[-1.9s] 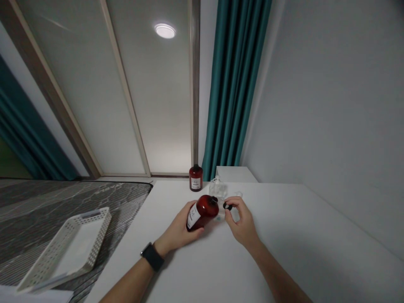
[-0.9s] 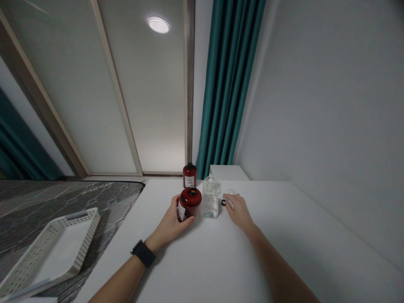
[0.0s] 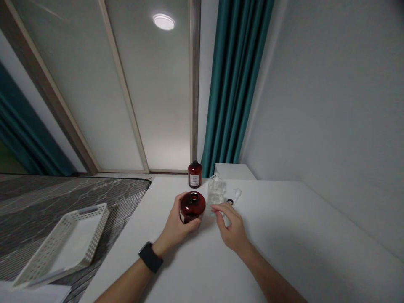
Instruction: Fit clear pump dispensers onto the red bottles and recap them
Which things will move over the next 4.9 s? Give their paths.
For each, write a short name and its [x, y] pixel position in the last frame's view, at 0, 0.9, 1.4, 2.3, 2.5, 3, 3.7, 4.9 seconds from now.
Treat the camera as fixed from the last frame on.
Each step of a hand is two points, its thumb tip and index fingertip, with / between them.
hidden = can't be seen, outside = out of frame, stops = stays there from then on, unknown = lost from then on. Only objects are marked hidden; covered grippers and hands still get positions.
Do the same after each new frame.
clear square dispenser bottle: [215, 204] [215, 205] [214, 209] [213, 212] [213, 212] [213, 213] [214, 213] [216, 212]
left hand: [200, 216]/[190, 194] [191, 210]/[184, 191] [194, 215]/[189, 194] [194, 223]/[193, 197] [194, 224]/[193, 197] [195, 227]/[194, 199] [195, 226]/[194, 198] [199, 225]/[196, 198]
right hand: [218, 212]/[210, 208] [212, 213]/[219, 196] [210, 217]/[219, 198] [209, 222]/[215, 194] [210, 221]/[218, 191] [211, 222]/[217, 191] [211, 222]/[214, 196] [214, 218]/[215, 195]

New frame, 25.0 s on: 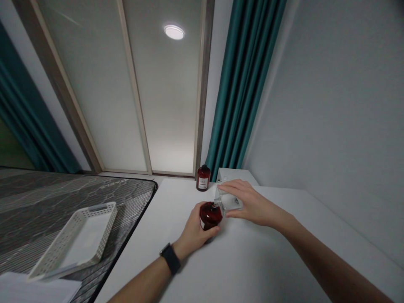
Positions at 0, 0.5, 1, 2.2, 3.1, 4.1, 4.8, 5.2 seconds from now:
red bottle with white label: [210, 217] [211, 219] [212, 220] [221, 221] stops
clear square dispenser bottle: [229, 200] [232, 200] [233, 206] [236, 210] [239, 208] [222, 188] stops
left hand: [216, 229]/[209, 204] [217, 229]/[211, 205] [217, 228]/[211, 203] [214, 221]/[215, 202] [222, 223]/[221, 203] [219, 185]/[222, 181] [220, 195]/[221, 177] [218, 200]/[221, 175]
right hand: [224, 217]/[214, 189] [230, 210]/[229, 183] [232, 211]/[236, 196] [233, 213]/[239, 201] [236, 212]/[243, 201] [221, 196]/[225, 178] [228, 193]/[224, 176] [228, 197]/[223, 180]

